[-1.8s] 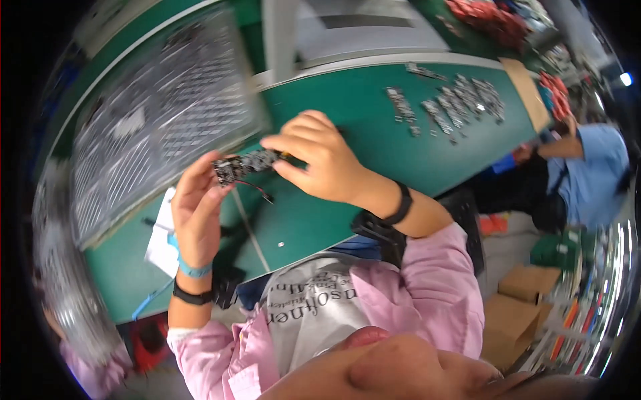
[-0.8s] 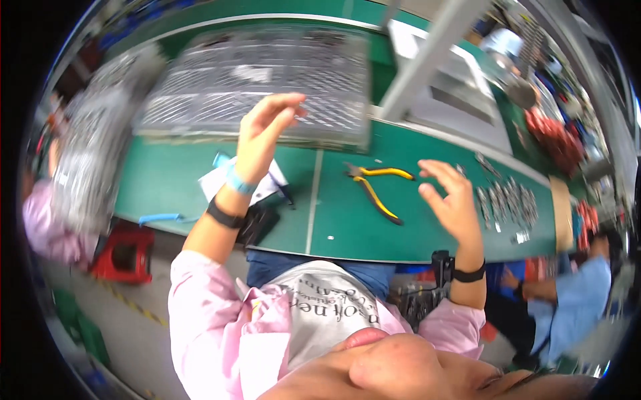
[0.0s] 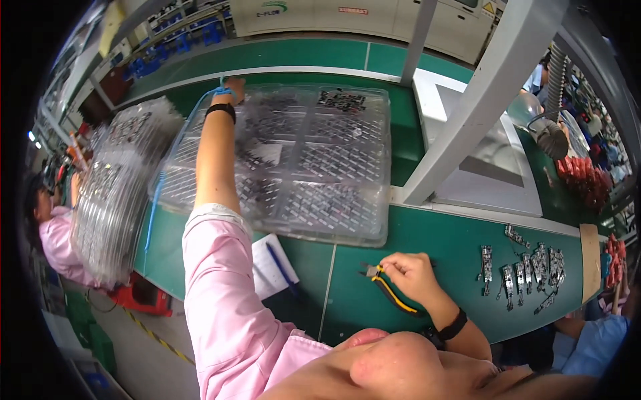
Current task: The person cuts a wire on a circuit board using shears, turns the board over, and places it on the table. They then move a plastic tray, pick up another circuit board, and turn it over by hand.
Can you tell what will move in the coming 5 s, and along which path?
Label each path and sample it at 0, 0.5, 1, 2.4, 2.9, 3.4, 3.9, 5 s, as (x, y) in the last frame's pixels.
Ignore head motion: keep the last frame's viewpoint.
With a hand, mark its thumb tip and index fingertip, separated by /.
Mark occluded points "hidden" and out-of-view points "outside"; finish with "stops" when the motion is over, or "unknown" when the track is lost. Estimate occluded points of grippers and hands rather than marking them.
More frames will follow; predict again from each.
black circuit board with wires: hidden hidden (357, 278) (359, 292) (357, 278) (362, 275) (357, 284) (356, 285)
black circuit board with wires: hidden hidden (348, 272) (338, 295) stops
left hand: (237, 90)/(242, 80) (240, 85)/(238, 79) (329, 308)/(344, 308) (314, 298)/(334, 276) (314, 274)/(331, 252) (331, 289)/(343, 246) (329, 299)/(338, 255) (320, 294)/(332, 253)
right hand: (388, 264)/(386, 265) (390, 262)/(388, 262) (392, 254)/(388, 256) (415, 280)/(398, 272) (418, 282)/(402, 272) (398, 284)/(400, 281) unknown

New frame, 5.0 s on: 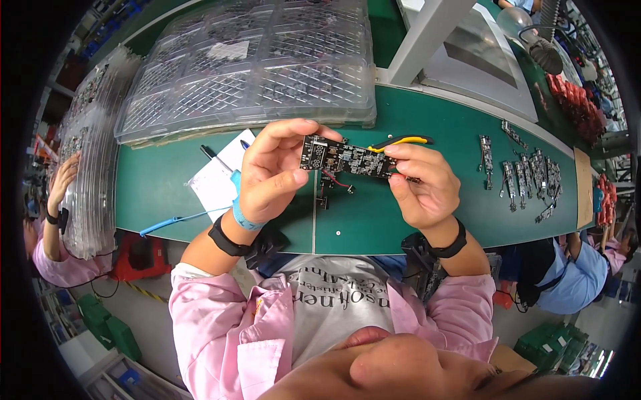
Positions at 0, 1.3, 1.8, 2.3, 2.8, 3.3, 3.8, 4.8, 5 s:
black circuit board with wires: (348, 159) (336, 159) (330, 154) (468, 154) (533, 209) stops
black circuit board with wires: (325, 190) (325, 190) (325, 190) (325, 190) (325, 190) (325, 190) (325, 190) (328, 165) (329, 164)
left hand: (302, 177)/(311, 123) (322, 161)/(311, 135) (316, 154)/(316, 138) (347, 189)/(355, 164) (347, 191)/(357, 170) (347, 192)/(355, 174) (337, 184)/(344, 163) (316, 161)/(335, 133) (315, 163)/(336, 131)

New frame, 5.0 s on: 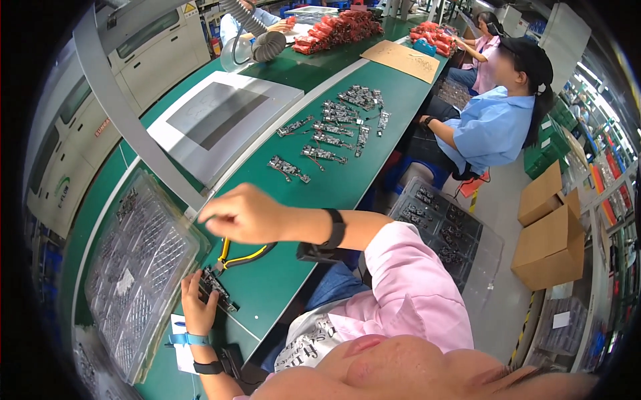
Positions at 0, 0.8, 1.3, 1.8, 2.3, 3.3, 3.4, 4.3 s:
black circuit board with wires: (216, 289) (226, 295) (183, 286) (177, 290) (175, 291) (176, 293) (180, 284) (184, 293)
left hand: (213, 296)/(199, 270) (209, 298)/(202, 288) (183, 296)/(166, 284) (187, 307)/(166, 289) (192, 310)/(166, 286) (194, 310)/(171, 285) (197, 308)/(176, 282) (199, 309)/(179, 286)
right hand: (215, 223)/(209, 217) (208, 277)/(211, 276) (213, 288)/(199, 279) (210, 253)/(203, 257) (211, 252)/(200, 254) (209, 263)/(194, 251) (213, 261)/(201, 253) (209, 251)/(206, 262)

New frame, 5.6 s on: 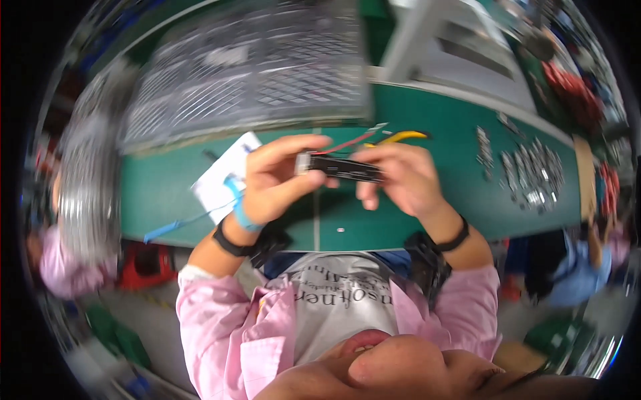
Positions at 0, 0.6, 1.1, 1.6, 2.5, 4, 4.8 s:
black circuit board with wires: (340, 168) (554, 198) (563, 192) (562, 186) hidden (581, 216) hidden
black circuit board with wires: hidden hidden hidden hidden hidden (313, 117) (333, 151)
left hand: (318, 181)/(320, 135) (326, 169)/(327, 129) (325, 154)/(330, 125) (327, 157)/(333, 136) (272, 7)/(271, 9) (266, 111)/(275, 99) (296, 150)/(299, 130)
right hand: (392, 158)/(357, 160) (553, 204)/(555, 201) (548, 181)/(561, 177) (558, 183)/(569, 186) (365, 148)/(362, 156) (348, 135)/(341, 117) (400, 156)/(376, 141)

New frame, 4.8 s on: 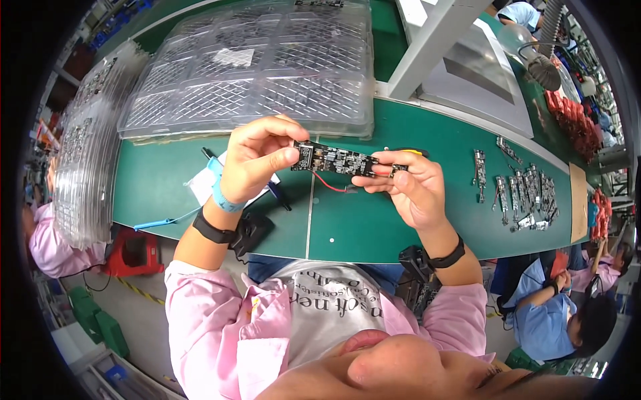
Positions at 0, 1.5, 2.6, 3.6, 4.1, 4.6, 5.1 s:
black circuit board with wires: (334, 160) (339, 168) (354, 168) (345, 174) (344, 180) (337, 190) (337, 202)
left hand: (296, 155)/(301, 135) (291, 175)/(305, 142) (311, 171)/(324, 142) (297, 181)/(321, 149) (305, 178)/(323, 148) (321, 181)/(333, 169) (323, 177)/(334, 177)
right hand: (399, 172)/(377, 155) (411, 179)/(385, 156) (396, 175)/(392, 160) unknown

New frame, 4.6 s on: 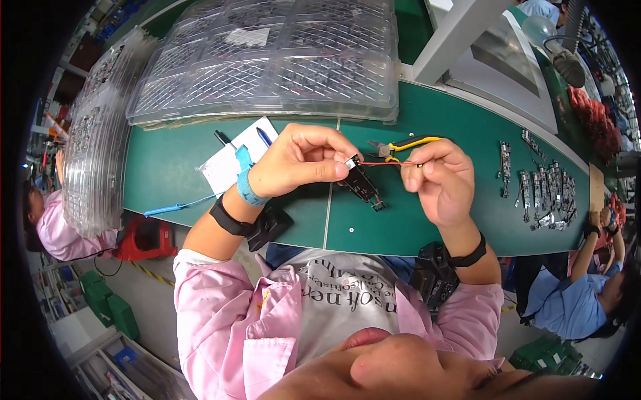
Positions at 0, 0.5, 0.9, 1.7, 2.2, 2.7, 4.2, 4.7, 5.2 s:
black circuit board with wires: (359, 181) (358, 194) (359, 191) (562, 197) (577, 214) hidden hidden hidden hidden
black circuit board with wires: hidden hidden hidden hidden hidden hidden (358, 150) (375, 164) (378, 160)
left hand: (342, 171)/(355, 159) (345, 167)/(356, 166) (341, 165)/(355, 164) (339, 135)/(351, 130) (339, 123)/(348, 121) outside (323, 141)/(328, 102) (344, 179)/(349, 136) (346, 180)/(353, 135)
right hand: (424, 162)/(413, 154) (422, 142)/(411, 154) (415, 146)/(395, 146) (561, 200)/(564, 194) (577, 226)/(580, 228) (551, 186)/(546, 170) (456, 165)/(428, 138) (446, 173)/(415, 144) (440, 163)/(412, 143)

